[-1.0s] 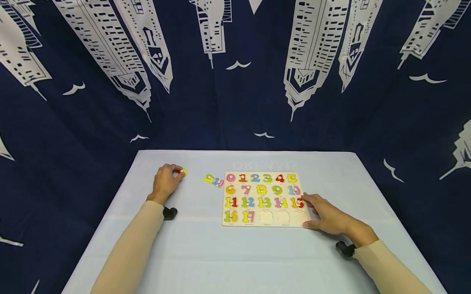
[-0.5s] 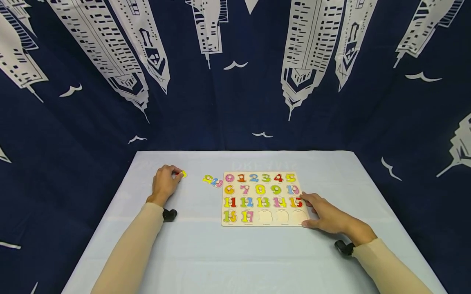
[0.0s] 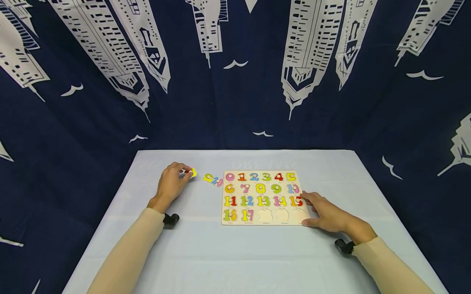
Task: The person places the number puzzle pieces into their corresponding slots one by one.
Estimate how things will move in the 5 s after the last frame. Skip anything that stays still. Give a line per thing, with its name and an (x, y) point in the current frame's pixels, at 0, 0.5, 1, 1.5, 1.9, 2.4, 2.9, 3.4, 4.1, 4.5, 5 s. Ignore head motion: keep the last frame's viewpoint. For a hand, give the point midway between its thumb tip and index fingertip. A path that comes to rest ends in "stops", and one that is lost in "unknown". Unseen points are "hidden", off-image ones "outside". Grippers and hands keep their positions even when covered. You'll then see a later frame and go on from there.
red and yellow number 18 piece: (191, 172) (219, 181) (252, 206) (266, 214) stops
yellow and green number 19 piece: (208, 177) (208, 177) (208, 177) (208, 177) (208, 177) (208, 177) (209, 177) (213, 175) (272, 209) (284, 216) (284, 216)
left hand: (196, 172) (225, 182) (259, 205) (273, 215) (273, 215) (272, 210) (219, 175) (220, 174) (281, 207) (291, 216) (290, 215)

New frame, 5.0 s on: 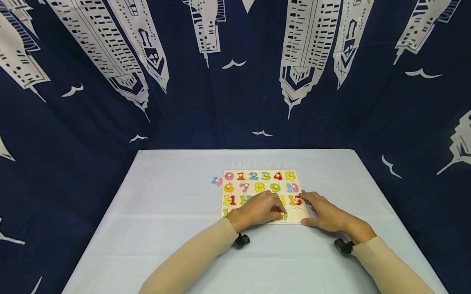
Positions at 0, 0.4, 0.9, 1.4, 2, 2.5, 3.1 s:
blue and pink number 20 piece: (216, 181) (216, 181) (216, 182) (236, 181) (296, 211) (300, 216) (300, 215)
left hand: (288, 214) (258, 187) (223, 181) (243, 182) (302, 210) (305, 214) (301, 212)

